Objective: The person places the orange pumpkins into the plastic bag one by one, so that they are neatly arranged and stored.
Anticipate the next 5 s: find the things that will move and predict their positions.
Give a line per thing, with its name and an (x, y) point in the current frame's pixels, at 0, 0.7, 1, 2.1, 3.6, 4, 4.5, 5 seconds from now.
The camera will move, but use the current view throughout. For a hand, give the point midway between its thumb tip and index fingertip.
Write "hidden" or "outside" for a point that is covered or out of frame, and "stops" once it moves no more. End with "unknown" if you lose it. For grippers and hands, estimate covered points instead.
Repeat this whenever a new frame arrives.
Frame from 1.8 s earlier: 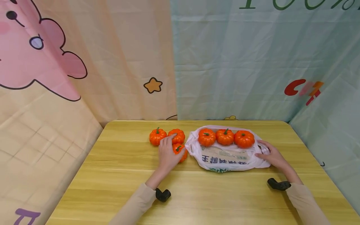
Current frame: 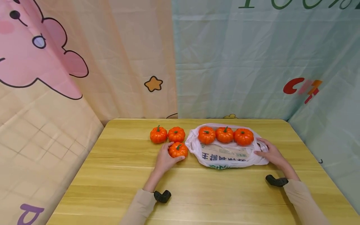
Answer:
small orange pumpkin: (178, 151) (180, 152) (183, 149) (215, 145) (240, 152) (242, 153) (245, 154) (247, 154)
left hand: (177, 150) (178, 150) (183, 147) (216, 143) (241, 151) (242, 152) stops

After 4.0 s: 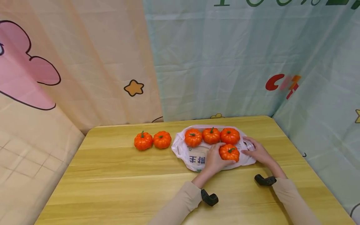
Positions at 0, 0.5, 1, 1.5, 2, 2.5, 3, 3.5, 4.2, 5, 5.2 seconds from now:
left hand: (229, 153) (232, 153) (232, 153) (231, 153) (222, 150) (206, 143) (187, 137) (165, 135) (144, 133) (142, 138) (142, 138)

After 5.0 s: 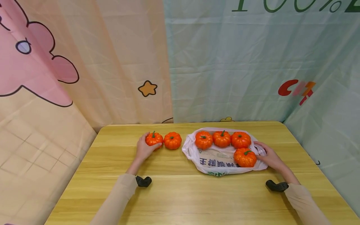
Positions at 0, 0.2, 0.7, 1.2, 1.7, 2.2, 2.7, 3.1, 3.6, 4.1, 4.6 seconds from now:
small orange pumpkin: (154, 140) (154, 140) (154, 140) (154, 141) (154, 141) (155, 140) (166, 145) (172, 147) (187, 148) (202, 150) (215, 151)
left hand: (153, 138) (153, 138) (153, 139) (153, 139) (153, 140) (153, 139) (165, 143) (172, 146) (186, 147) (202, 148) (215, 148)

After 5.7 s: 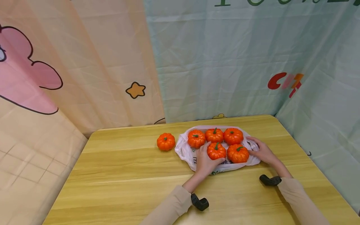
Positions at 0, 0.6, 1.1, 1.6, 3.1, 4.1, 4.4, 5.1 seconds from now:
left hand: (217, 151) (217, 152) (214, 154) (213, 154) (164, 148) (165, 142) stops

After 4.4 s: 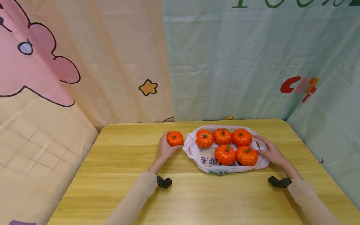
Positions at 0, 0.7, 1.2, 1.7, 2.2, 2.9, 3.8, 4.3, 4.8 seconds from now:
small orange pumpkin: (175, 139) (173, 139) (177, 140) (188, 141) (202, 147) (205, 153) stops
left hand: (174, 139) (172, 139) (176, 139) (189, 141) (202, 147) (205, 153) (205, 156) stops

